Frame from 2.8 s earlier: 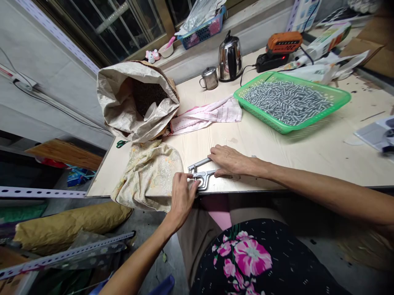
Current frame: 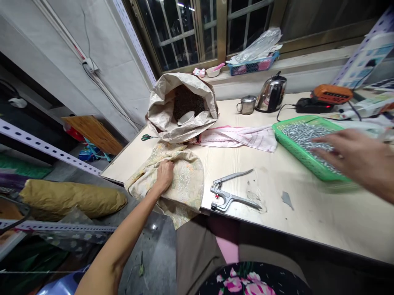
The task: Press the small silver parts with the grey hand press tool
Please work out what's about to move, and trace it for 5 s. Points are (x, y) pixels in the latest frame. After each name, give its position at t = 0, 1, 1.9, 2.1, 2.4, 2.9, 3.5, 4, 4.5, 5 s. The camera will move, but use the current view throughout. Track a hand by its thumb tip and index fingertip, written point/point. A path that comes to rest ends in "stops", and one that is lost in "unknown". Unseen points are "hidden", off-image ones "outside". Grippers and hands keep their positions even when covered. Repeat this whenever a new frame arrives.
grey hand press tool: (229, 195) (229, 194) (229, 192) (230, 192) (229, 192) (227, 192) (241, 189) (239, 181) (226, 182) (229, 186)
left hand: (172, 166)/(174, 168) (219, 199)/(215, 201) (219, 201)/(214, 205) (222, 201)/(214, 205) (223, 201)/(213, 205) (223, 196)/(215, 200) (240, 193)/(244, 178) (247, 185)/(242, 186) (251, 203)/(254, 191) (260, 217)/(254, 198)
right hand: (300, 160)/(296, 153) (246, 197)/(246, 203) (242, 196)/(244, 200) (240, 199)/(241, 194) (241, 201)/(236, 172) (243, 199)/(244, 185) (247, 199)/(252, 184) (244, 187)/(250, 187) (252, 174)/(252, 171) (226, 185)/(222, 185)

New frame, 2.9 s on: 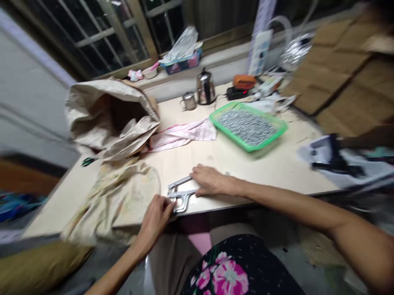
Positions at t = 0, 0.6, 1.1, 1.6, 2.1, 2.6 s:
grey hand press tool: (183, 193) (195, 185) (192, 178) (180, 184) (183, 186) (182, 189)
left hand: (178, 199)/(173, 206) (195, 189)/(196, 174) (197, 180)/(196, 182) (203, 196)/(204, 183) (213, 204)/(206, 188) (212, 204)/(206, 192)
right hand: (197, 194)/(196, 180) (199, 193)/(201, 177) (196, 183)/(201, 181) (200, 168)/(201, 165) (179, 187)/(178, 188) (171, 197)/(175, 199)

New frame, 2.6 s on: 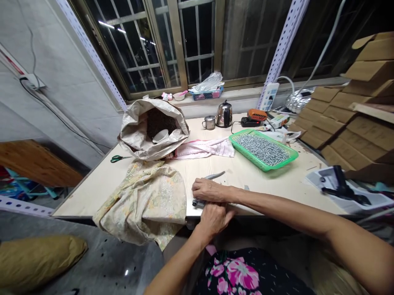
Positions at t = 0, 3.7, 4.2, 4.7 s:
left hand: (233, 212)/(226, 201) (158, 130)/(159, 128) unknown

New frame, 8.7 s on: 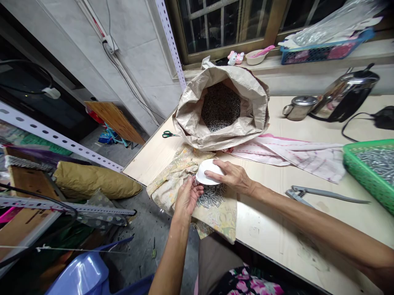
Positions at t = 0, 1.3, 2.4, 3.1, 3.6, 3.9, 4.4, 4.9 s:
grey hand press tool: (310, 197) (310, 197) hidden hidden (307, 228) (286, 227) (284, 223) (283, 224)
small white bowl: (209, 172) (224, 109) stops
right hand: (220, 172)/(207, 172) (261, 163)/(253, 149) unknown

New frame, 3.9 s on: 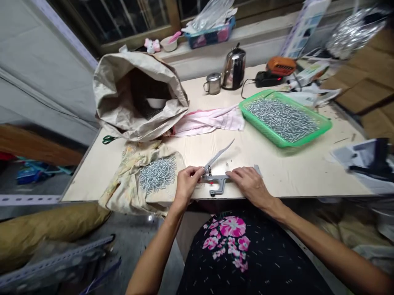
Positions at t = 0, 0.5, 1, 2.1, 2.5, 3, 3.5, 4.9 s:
left hand: (205, 168)/(204, 171) (212, 180)/(206, 187) (213, 184)/(210, 189) (219, 187)/(212, 194) (222, 186)/(213, 195) (220, 186)/(214, 193) (222, 182)/(216, 191) (232, 183)/(224, 163)
right hand: (234, 177)/(227, 174) (232, 172)/(225, 171) (231, 173)/(224, 172) (229, 184)/(219, 159) (227, 180)/(216, 157) (229, 178)/(219, 159) (230, 178)/(228, 170) (236, 180)/(226, 158)

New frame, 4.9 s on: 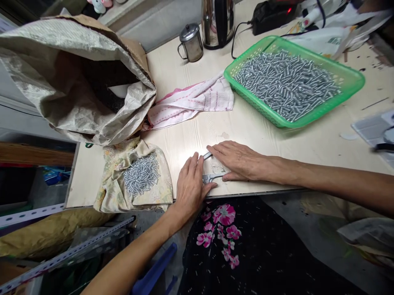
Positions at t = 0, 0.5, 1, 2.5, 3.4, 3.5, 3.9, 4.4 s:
grey hand press tool: (208, 174) (209, 161) (206, 157) (194, 164) (190, 166) (190, 167) (193, 166) (194, 168)
left hand: (215, 182)/(204, 160) (211, 166)/(208, 153) (211, 157)/(207, 157) (156, 179)/(159, 175) (178, 176)/(180, 178) (180, 177)/(181, 178) (184, 178)/(183, 182) (189, 180)/(184, 184)
right hand: (222, 177)/(208, 153) (220, 165)/(217, 153) (214, 154)/(216, 155) (217, 99)/(215, 94) (204, 167)/(206, 172) (205, 167)/(207, 173) (207, 164)/(209, 170) (210, 165)/(209, 170)

